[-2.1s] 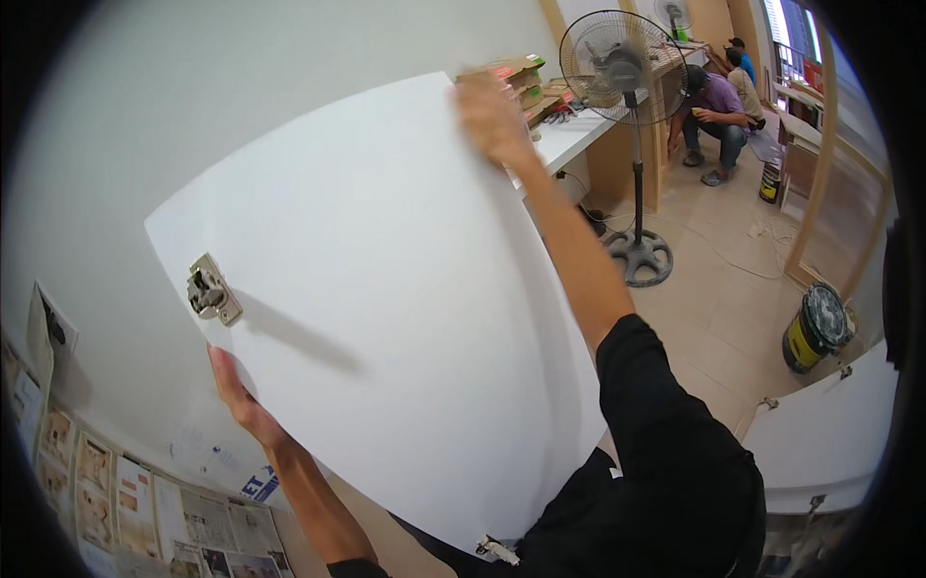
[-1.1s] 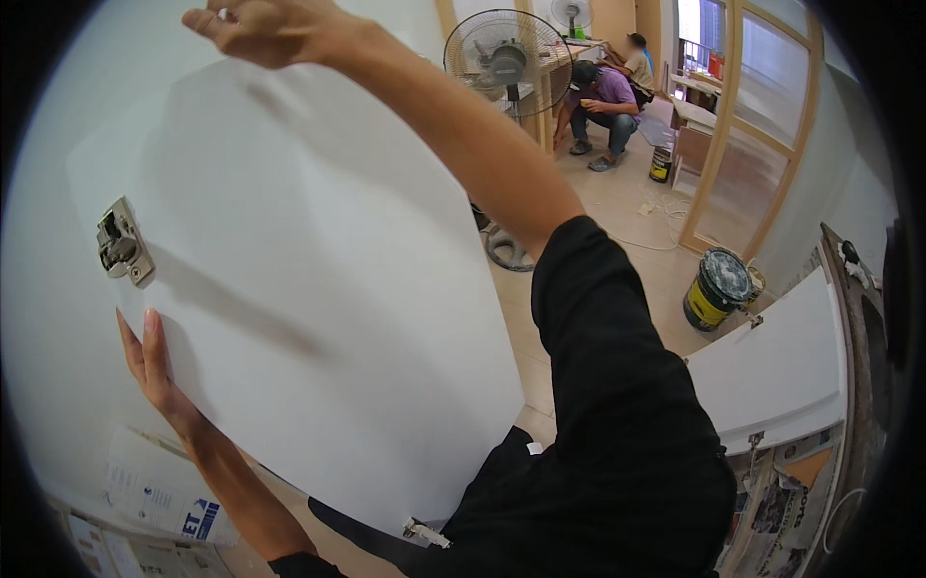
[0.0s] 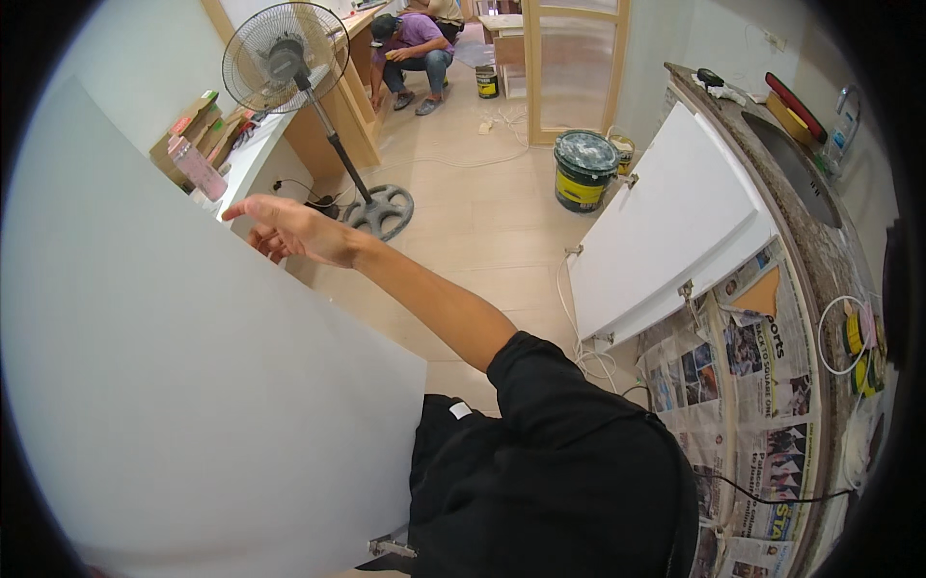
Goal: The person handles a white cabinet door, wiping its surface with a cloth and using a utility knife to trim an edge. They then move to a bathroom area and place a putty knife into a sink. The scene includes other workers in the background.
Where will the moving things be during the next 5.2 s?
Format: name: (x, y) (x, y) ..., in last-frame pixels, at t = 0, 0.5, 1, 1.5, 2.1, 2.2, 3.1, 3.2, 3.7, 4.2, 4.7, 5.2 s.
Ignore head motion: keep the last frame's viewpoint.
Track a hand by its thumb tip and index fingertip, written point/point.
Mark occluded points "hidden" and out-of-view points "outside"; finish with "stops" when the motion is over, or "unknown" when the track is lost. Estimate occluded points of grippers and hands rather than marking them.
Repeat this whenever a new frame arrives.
white cabinet door with hinges: (188, 390) (177, 377) (109, 432) (144, 495) hidden hidden hidden hidden outside outside outside outside
right hand: (255, 197)/(231, 223) (211, 259)/(205, 248) (173, 316)/(175, 295) (163, 290)/(165, 270) unknown

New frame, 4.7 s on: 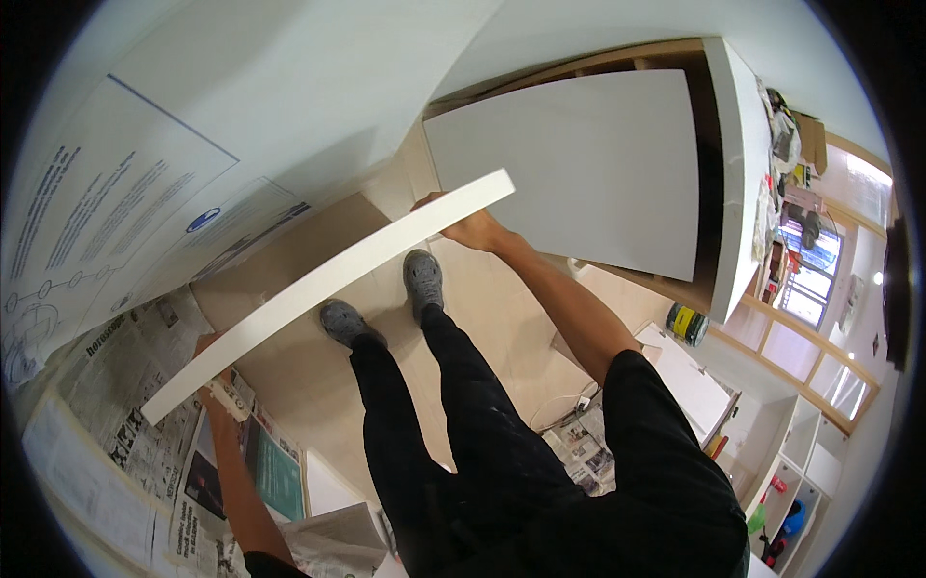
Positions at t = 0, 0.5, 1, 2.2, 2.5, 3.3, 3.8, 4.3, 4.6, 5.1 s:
white cabinet door with hinges: (330, 282) (404, 380) (482, 413) (489, 396) (480, 401) (454, 404) (444, 394) (498, 482) (555, 533) (606, 543)
left hand: (232, 351)/(225, 349) (283, 416)/(277, 394) (408, 413)/(412, 392) (408, 382)/(412, 366) (395, 393)/(397, 378) (378, 419)/(379, 406) (370, 410)/(377, 396) (475, 448)/(464, 431) (557, 502)/(546, 497) (648, 566)/(653, 547)
right hand: (426, 228)/(418, 208) (499, 298)/(491, 281) (558, 365)/(556, 349) (535, 384)/(537, 363) (527, 391)/(530, 371) (527, 399)/(510, 396) (502, 393)/(495, 392) (558, 510)/(547, 511) (587, 553)/(578, 549) (563, 557)/(562, 544)

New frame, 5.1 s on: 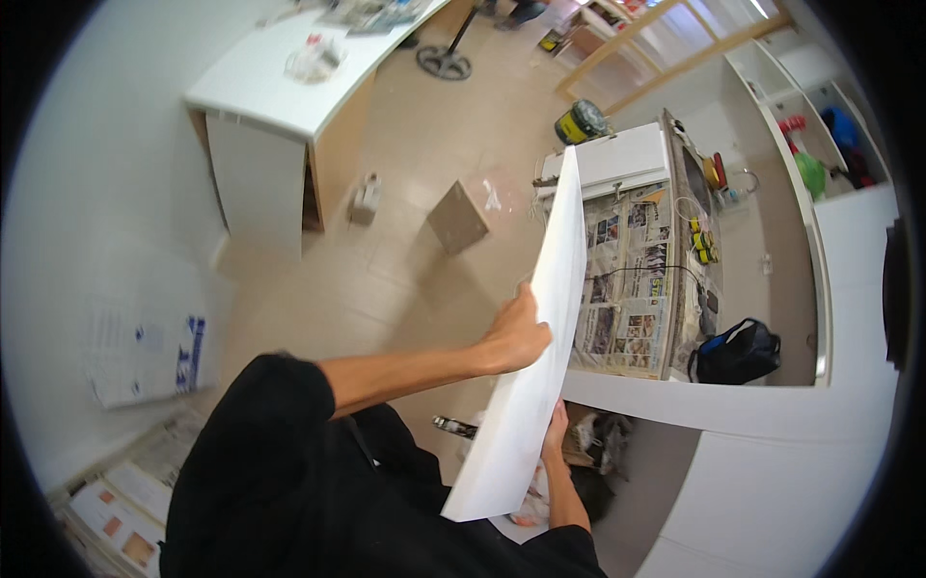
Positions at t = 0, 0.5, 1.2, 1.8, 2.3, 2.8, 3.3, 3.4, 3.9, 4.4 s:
white cabinet door with hinges: (532, 347) (392, 115) (284, 150) (293, 151) (294, 149) (294, 163) (287, 164) (289, 162) (294, 147) (301, 146)
small metal blade holder: (329, 64) (329, 64) (329, 64) (329, 64) (329, 64) (329, 64) (329, 64) (329, 64) (332, 55) (353, 59)
left hand: (539, 326)/(525, 300) (295, 203)/(292, 189) (263, 225)/(263, 228) (286, 215)/(284, 225) (270, 223)/(271, 235) (263, 249)/(262, 260) (261, 213)/(260, 226) (258, 212)/(258, 224) (266, 184)/(235, 214) (269, 185)/(227, 207)
right hand: (560, 401)/(552, 389) (533, 198)/(534, 177) (391, 104)/(388, 93) (377, 105)/(370, 99) (366, 109)/(356, 101) (357, 116)/(346, 110) (355, 103)/(358, 90) (356, 100)/(359, 87) (336, 73)/(322, 65) (340, 77)/(341, 79)

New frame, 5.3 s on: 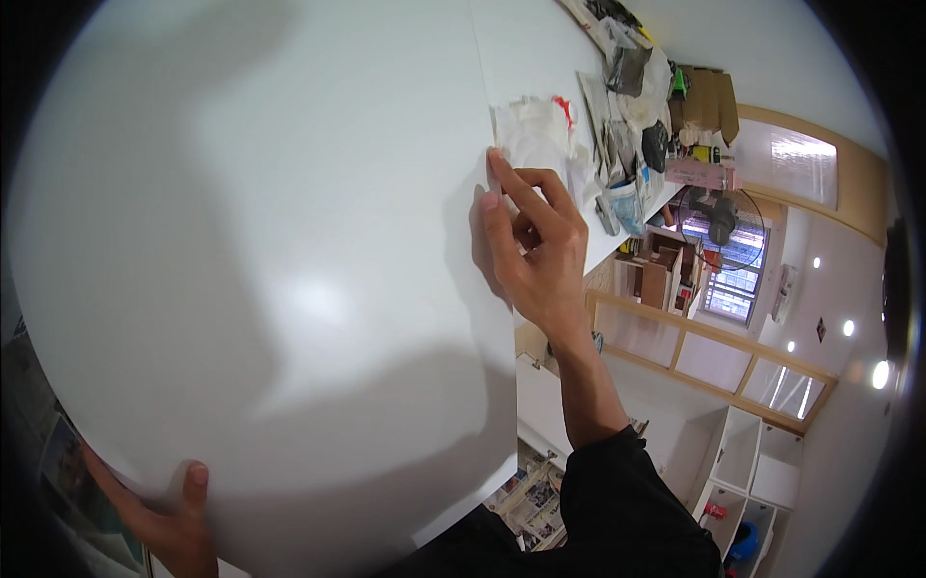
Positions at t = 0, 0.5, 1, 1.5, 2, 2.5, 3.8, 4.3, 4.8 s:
white cabinet door with hinges: (282, 267) (247, 196) (246, 180) (243, 183) (257, 223) (242, 250) (243, 201) (245, 179) (236, 181)
stained white cloth: (538, 142) (538, 142) (538, 142) (538, 142) (538, 142) (538, 142) (466, 38) (476, 10) (480, 34)
red and white bottle cap: (564, 111) (564, 111) (564, 111) (564, 111) (564, 111) (576, 90) (592, 73) stops
left hand: (178, 457)/(85, 427) (216, 472)/(88, 422) (219, 474)/(89, 418) (182, 449)/(80, 391) (110, 335)/(29, 274) (92, 329)/(22, 272) (419, 17)/outside stops
right hand: (494, 198)/(496, 161) (479, 53)/(480, 32) outside outside (597, 172)/(612, 140) (576, 107)/(587, 67) outside outside outside

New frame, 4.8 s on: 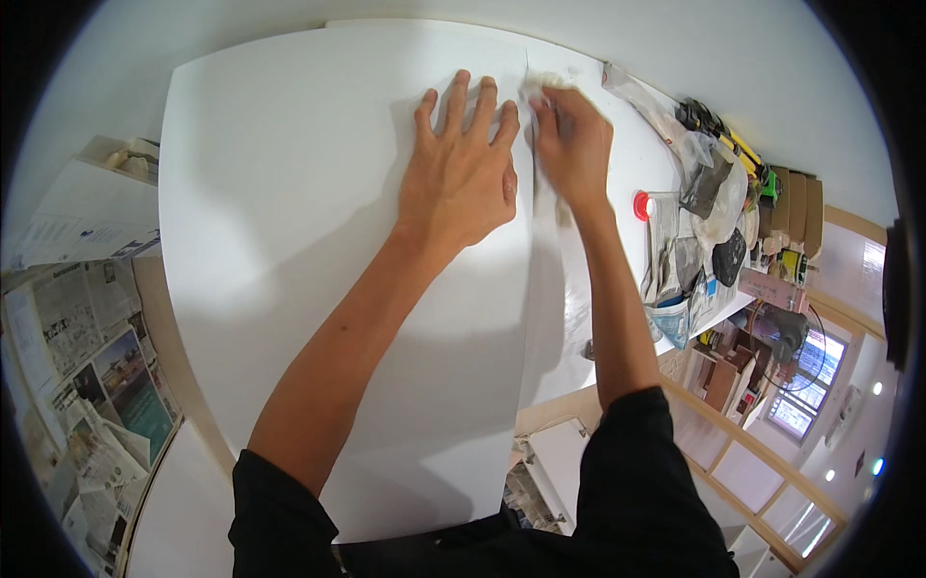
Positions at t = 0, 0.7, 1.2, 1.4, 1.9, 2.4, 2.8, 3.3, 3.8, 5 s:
stained white cloth: (553, 159) (556, 129) (556, 149) (553, 152) (558, 149) (559, 128) (555, 141) (562, 120) (555, 146) (546, 131)
right hand: (536, 92)/(540, 81) (544, 75)/(542, 63) (540, 87)/(538, 75) (541, 99)/(537, 86) (544, 97)/(537, 82) (540, 72)/(539, 58) (540, 79)/(532, 65) (542, 68)/(535, 55) (536, 66)/(542, 54) (532, 55)/(535, 61)

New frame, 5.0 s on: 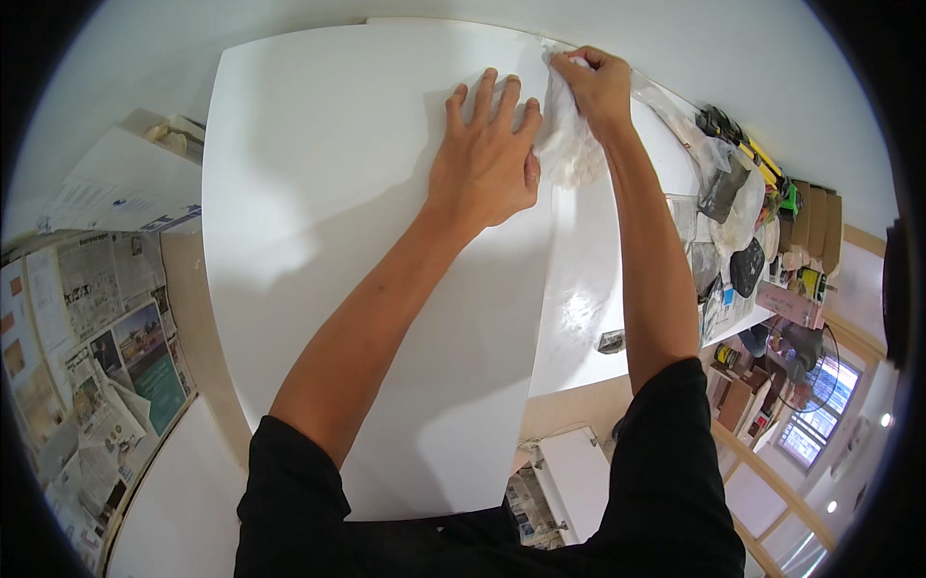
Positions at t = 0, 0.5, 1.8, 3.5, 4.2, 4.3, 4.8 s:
stained white cloth: (567, 133) (573, 168) (553, 272) (559, 247) (560, 172) (564, 136) (556, 163)
right hand: (556, 62)/(560, 68) (556, 84)/(559, 93) (549, 195)/(552, 197) (554, 174)/(564, 180) (554, 85)/(559, 92) (558, 62)/(562, 70) (550, 83)/(554, 87)

